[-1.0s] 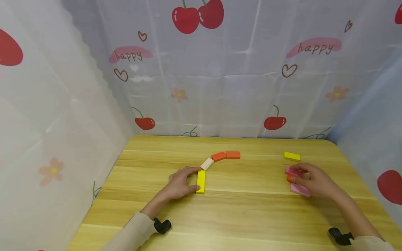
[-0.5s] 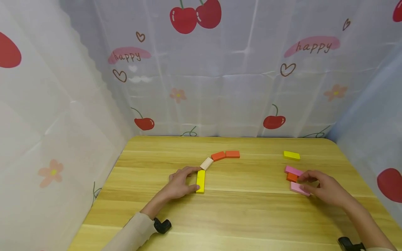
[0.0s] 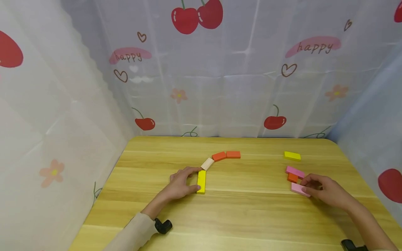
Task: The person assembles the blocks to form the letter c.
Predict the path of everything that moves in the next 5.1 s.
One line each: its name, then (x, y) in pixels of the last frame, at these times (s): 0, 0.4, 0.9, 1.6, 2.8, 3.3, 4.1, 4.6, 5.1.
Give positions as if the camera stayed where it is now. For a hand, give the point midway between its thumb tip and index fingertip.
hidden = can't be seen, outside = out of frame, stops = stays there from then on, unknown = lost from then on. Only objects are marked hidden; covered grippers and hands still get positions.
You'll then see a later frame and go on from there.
light pink block: (300, 190) (298, 192) (294, 195) (285, 199) (263, 203) (252, 204) (236, 206) (228, 206) (221, 204)
right hand: (303, 188) (301, 190) (296, 193) (288, 197) (266, 202) (255, 203) (239, 205) (231, 204) (225, 203)

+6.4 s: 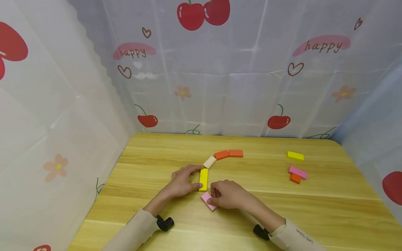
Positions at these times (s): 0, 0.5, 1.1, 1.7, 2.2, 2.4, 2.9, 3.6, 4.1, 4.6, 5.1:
dark pink block: (298, 173) (298, 173) (298, 173) (298, 173) (298, 173) (299, 173) (298, 172) (291, 170) (283, 171) (277, 175) (272, 178)
right hand: (213, 201) (212, 200) (227, 194) (291, 173) (306, 173) (305, 173) (303, 172) (295, 169) (287, 170) (280, 174) (274, 178)

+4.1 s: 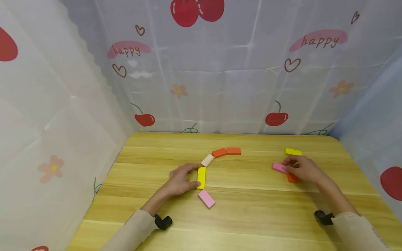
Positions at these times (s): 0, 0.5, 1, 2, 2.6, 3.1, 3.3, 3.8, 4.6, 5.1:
dark pink block: (281, 168) (274, 172) (270, 176) (259, 187) (252, 195) (246, 201) (244, 202) (238, 205) (228, 208) (225, 209)
right hand: (285, 168) (277, 172) (272, 175) (262, 186) (254, 194) (249, 199) (247, 201) (241, 204) (231, 208) (229, 208)

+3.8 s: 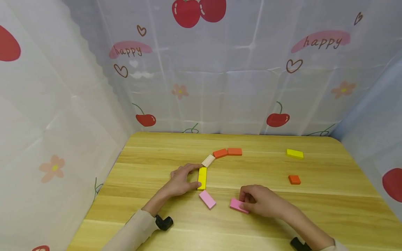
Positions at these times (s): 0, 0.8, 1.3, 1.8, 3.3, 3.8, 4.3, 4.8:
dark pink block: (239, 206) (229, 209) (226, 210) stops
right hand: (242, 205) (232, 209) (229, 209) (228, 209) (276, 167) (295, 157) stops

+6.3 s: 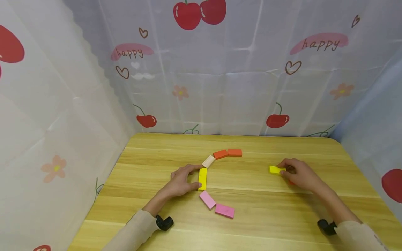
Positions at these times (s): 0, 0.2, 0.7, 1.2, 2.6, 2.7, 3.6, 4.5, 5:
yellow block: (277, 170) (276, 172) (273, 179) (268, 186) (258, 204) (257, 205) (247, 213) stops
right hand: (280, 171) (278, 173) (275, 179) (270, 188) (261, 205) (260, 205) (250, 213) (248, 214) (261, 201)

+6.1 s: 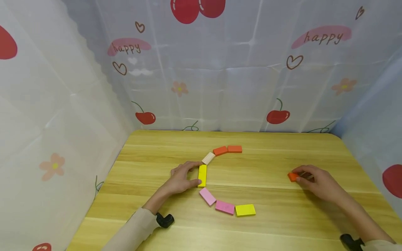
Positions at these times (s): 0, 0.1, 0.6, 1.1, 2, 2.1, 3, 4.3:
small orange block: (293, 176) (293, 178) (290, 182) (288, 187) (278, 197) (276, 198) (265, 204) (260, 206)
right hand: (295, 176) (295, 177) (292, 181) (289, 186) (278, 196) (277, 197) (265, 202) (259, 203)

